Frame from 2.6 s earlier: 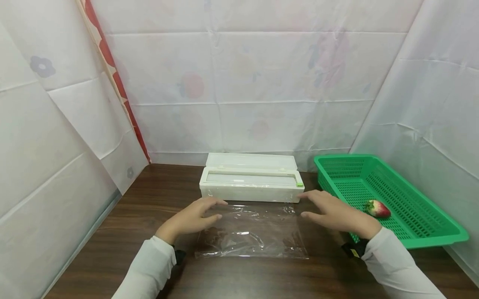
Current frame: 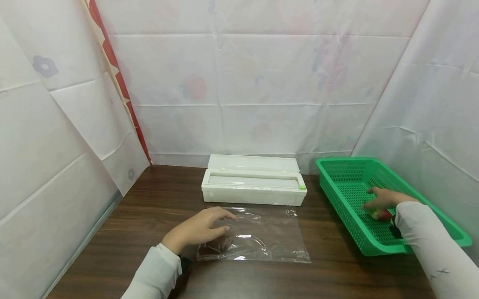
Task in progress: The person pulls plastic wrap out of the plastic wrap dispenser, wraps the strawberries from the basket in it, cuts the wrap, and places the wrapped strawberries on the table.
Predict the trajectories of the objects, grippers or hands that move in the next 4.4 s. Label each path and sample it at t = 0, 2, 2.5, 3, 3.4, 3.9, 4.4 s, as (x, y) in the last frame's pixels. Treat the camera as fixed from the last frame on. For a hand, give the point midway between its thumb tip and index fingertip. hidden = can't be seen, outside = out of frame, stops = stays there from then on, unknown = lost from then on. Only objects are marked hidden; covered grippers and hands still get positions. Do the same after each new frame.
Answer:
red strawberry: (381, 214) hidden (373, 203) (367, 195) (363, 188) (353, 182) (341, 185)
left hand: (226, 225) (210, 215) (205, 213) (201, 210) (200, 209) (204, 210) (206, 213)

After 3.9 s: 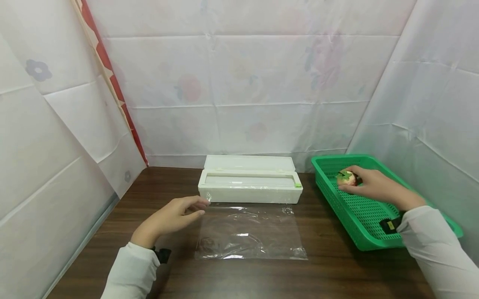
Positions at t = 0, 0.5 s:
red strawberry: (347, 179) (336, 182)
right hand: (335, 181) (324, 185)

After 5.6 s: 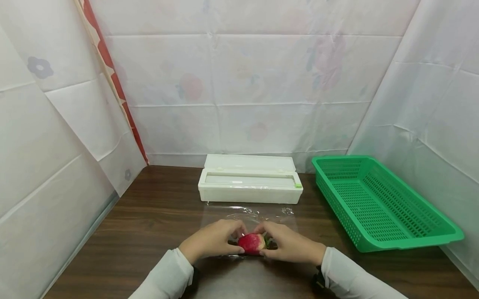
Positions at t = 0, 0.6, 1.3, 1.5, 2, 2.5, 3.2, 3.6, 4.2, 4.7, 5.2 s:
red strawberry: (251, 243) (251, 245) (249, 245) (249, 245) (249, 245) (249, 242) (251, 235) (250, 231) (249, 223) stops
clear plastic wrap sheet: (251, 228) (251, 228) (251, 228) (250, 230) (250, 230) (250, 228) (250, 224) (250, 222) (249, 218) stops
left hand: (238, 246) (237, 245) (225, 261) (224, 256) (223, 253) (226, 246) (226, 235) (225, 229) (226, 220) stops
right hand: (250, 244) (252, 245) (267, 262) (268, 260) (267, 257) (262, 245) (261, 233) (259, 226) (259, 218) stops

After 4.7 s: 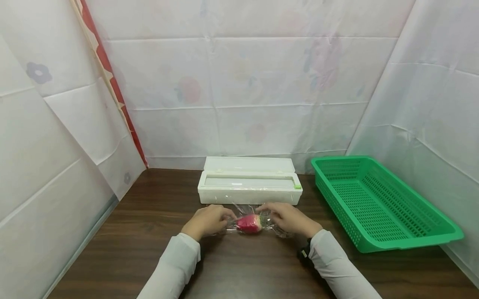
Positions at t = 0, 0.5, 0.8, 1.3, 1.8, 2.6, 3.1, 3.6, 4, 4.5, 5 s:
red strawberry: (249, 223) (249, 224) (252, 224) (254, 223) (251, 222) (250, 218) (251, 218) (252, 217) (252, 215) (248, 214) (248, 210)
clear plastic wrap sheet: (249, 219) (249, 220) (254, 220) (254, 220) (251, 218) (250, 215) (251, 215) (251, 214) (252, 213) (248, 211) (248, 209)
left hand: (224, 222) (225, 220) (243, 220) (247, 225) (246, 223) (239, 218) (239, 216) (244, 221) (243, 218) (240, 215) (238, 214)
right hand: (258, 216) (258, 217) (258, 217) (260, 216) (247, 223) (249, 217) stops

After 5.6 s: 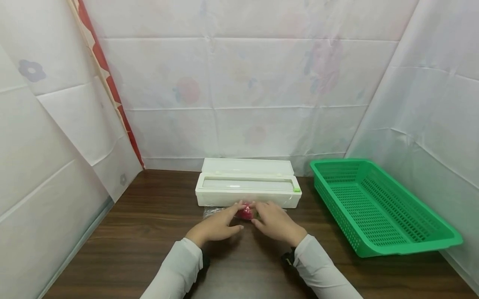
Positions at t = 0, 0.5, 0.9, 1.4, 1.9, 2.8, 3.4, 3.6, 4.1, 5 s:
left hand: (238, 216) (208, 190) (191, 186) stops
right hand: (245, 215) (243, 216) (243, 215) (244, 215) (244, 214) (246, 209) (285, 183) (288, 187) (289, 190) (287, 193)

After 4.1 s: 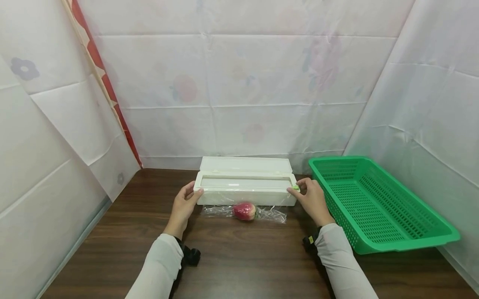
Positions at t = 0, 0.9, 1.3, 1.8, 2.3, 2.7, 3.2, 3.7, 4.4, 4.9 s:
small green cutter slider: (296, 188) (295, 188) (293, 188) (291, 188) (289, 187) (286, 188) (281, 187) stops
right hand: (287, 188) (286, 191) (285, 191) (284, 191) (282, 191) (281, 192) (279, 191) (275, 186) (274, 191) (273, 191)

